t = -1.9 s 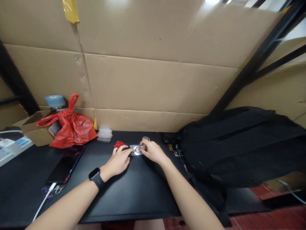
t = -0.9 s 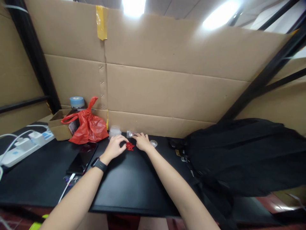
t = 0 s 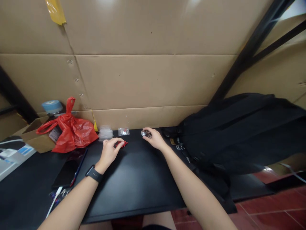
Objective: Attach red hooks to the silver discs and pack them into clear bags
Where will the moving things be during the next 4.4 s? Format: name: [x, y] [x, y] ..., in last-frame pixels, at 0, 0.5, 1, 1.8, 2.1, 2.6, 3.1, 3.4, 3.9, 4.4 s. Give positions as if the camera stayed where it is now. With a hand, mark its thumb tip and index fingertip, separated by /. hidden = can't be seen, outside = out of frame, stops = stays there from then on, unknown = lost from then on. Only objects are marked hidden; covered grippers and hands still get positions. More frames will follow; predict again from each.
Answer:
silver disc: [145, 134] [126, 142] [125, 143] [128, 144] [131, 147] [138, 164] stops
silver disc: hidden hidden hidden hidden hidden hidden [147, 137] [147, 137] [145, 136] [127, 142]
small red hook: [124, 144] [124, 142] [123, 143] [128, 144] [132, 145] [140, 163] stops
left hand: [124, 142]/[124, 143] [125, 144]/[124, 137] [123, 146]/[123, 138] [125, 145]/[124, 143] [116, 139]/[116, 136] [124, 147]/[125, 145] [124, 145]/[124, 147] [123, 144]/[124, 146] [123, 143]/[125, 143] [124, 143]/[126, 139]
right hand: [145, 137]/[143, 130] [127, 150]/[127, 136] [125, 151]/[126, 139] [129, 142]/[130, 148] [133, 146]/[135, 149] [138, 147]/[141, 149] [147, 140]/[147, 135] [147, 139]/[147, 136] [145, 138]/[144, 135] [127, 147]/[129, 138]

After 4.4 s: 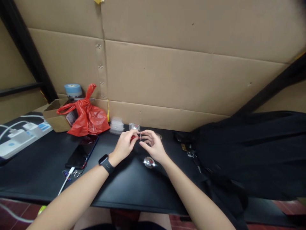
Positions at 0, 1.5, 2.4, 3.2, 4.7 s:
silver disc: [150, 162] [150, 162] [150, 162] [149, 152] [144, 142]
silver disc: [140, 137] [140, 139] [141, 150] [140, 151] [141, 143]
small red hook: [151, 162] [151, 162] [151, 162] [152, 150] [146, 142]
small red hook: [138, 136] [139, 139] [140, 148] [138, 149] [138, 142]
left hand: [137, 138]/[139, 134] [138, 138]/[138, 137] [139, 146]/[140, 147] [139, 147]/[141, 150] [140, 142]/[141, 142]
right hand: [140, 143]/[143, 133] [142, 141]/[141, 145] [149, 160]/[148, 155] [152, 153]/[150, 152] [141, 145]/[140, 136]

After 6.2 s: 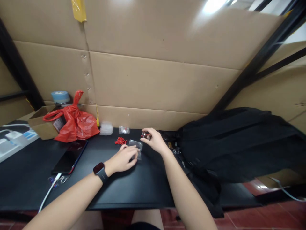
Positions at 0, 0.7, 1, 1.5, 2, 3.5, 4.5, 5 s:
silver disc: [145, 135] [145, 151] [142, 152] [137, 147] [134, 145] [137, 146] [136, 149] [138, 151]
silver disc: [144, 135] [144, 152] [141, 153] [137, 147] [134, 145] [136, 146] [135, 148] [136, 151]
small red hook: [148, 135] [147, 151] [143, 149] hidden hidden hidden hidden hidden
left hand: [136, 159]/[136, 161] [137, 165]/[141, 157] [136, 166]/[141, 159] [135, 167]/[142, 160] [131, 159]/[136, 149] [127, 149]/[129, 142] [128, 153]/[132, 143] [129, 155]/[135, 148]
right hand: [141, 139]/[142, 133] [145, 163]/[142, 150] [145, 161]/[139, 150] [138, 149]/[135, 143] [142, 149]/[137, 150] [141, 147]/[142, 152] [138, 146]/[136, 141] [143, 153]/[140, 148]

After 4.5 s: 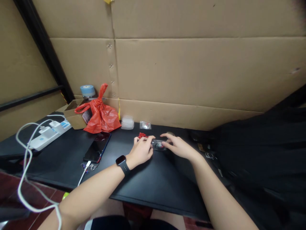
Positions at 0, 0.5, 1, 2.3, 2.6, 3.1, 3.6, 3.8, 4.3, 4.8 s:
silver disc: [159, 146] [161, 148] [161, 145] [158, 126] stops
small clear bag: [159, 146] [160, 148] [160, 145] [158, 126] stops
silver disc: hidden hidden hidden [168, 133] [170, 133] [170, 132] [162, 132] [159, 133] [149, 135] [150, 134]
small red hook: hidden hidden hidden hidden hidden [154, 147] [152, 140] [150, 137] [147, 135] [148, 134]
left hand: [152, 149]/[155, 139] [152, 152]/[159, 145] [152, 153]/[158, 148] [149, 145]/[151, 139] [149, 145]/[151, 141] [151, 147]/[152, 147] [149, 140]/[152, 140] [148, 137]/[150, 138] [147, 136]/[149, 137] [148, 135]/[150, 136]
right hand: [162, 144]/[159, 138] [168, 152]/[163, 145] [163, 150]/[158, 147] [169, 135]/[169, 131] [169, 135]/[170, 131] [169, 134]/[170, 129] [162, 136]/[161, 131] [159, 138]/[157, 132] [151, 144]/[151, 133] [150, 143]/[151, 131]

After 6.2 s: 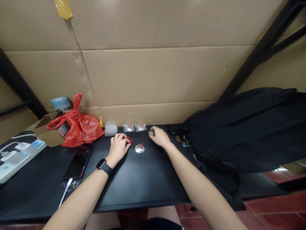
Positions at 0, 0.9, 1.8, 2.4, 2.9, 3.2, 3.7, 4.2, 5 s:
silver disc: [152, 133] [150, 131] [133, 137] [132, 138] [134, 139] [136, 141] [146, 143] [144, 143] [151, 146]
small red hook: hidden [129, 138] [131, 137] [131, 138] [133, 138] [138, 141] [149, 141] [146, 142] [153, 144]
left hand: [130, 144]/[130, 144] [127, 140]/[130, 139] [130, 137]/[131, 138] [129, 139]/[130, 138] [131, 139]/[131, 139] [126, 136]/[127, 136] [141, 154]/[148, 150] [142, 156]/[150, 148] [136, 146]/[140, 148]
right hand: [151, 135]/[151, 131] [149, 133]/[149, 129] [133, 144]/[134, 135] [132, 145]/[134, 134] [133, 140]/[134, 142] [139, 142]/[141, 144] [150, 142]/[150, 144] [149, 141]/[149, 144] [156, 145]/[154, 147]

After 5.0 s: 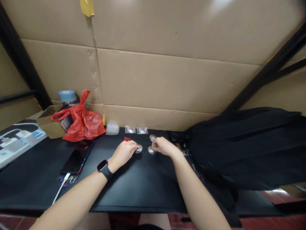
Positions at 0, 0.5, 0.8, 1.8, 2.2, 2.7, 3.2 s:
silver disc: [138, 149] [136, 143] [135, 143] [142, 138] [151, 133] [154, 134] [155, 148]
silver disc: [152, 150] [138, 143] [136, 143] [142, 138] [150, 133] [152, 133] [154, 146]
small red hook: [137, 148] [134, 143] [133, 143] [139, 139] hidden hidden hidden
small red hook: [153, 148] [140, 143] [139, 143] [145, 139] [153, 134] [154, 135] [155, 145]
small clear bag: hidden hidden hidden [113, 128] [142, 148] [146, 150] [145, 145]
left hand: [137, 148]/[141, 150] [134, 143]/[137, 141] [133, 144]/[135, 139] [116, 135]/[117, 129] [136, 149]/[142, 145] [143, 160]/[148, 155] [145, 161]/[149, 156]
right hand: [156, 149]/[154, 151] [139, 142]/[140, 144] [138, 142]/[137, 138] [141, 142]/[140, 135] [148, 136]/[148, 130] [150, 138]/[149, 131] [153, 153]/[150, 146]

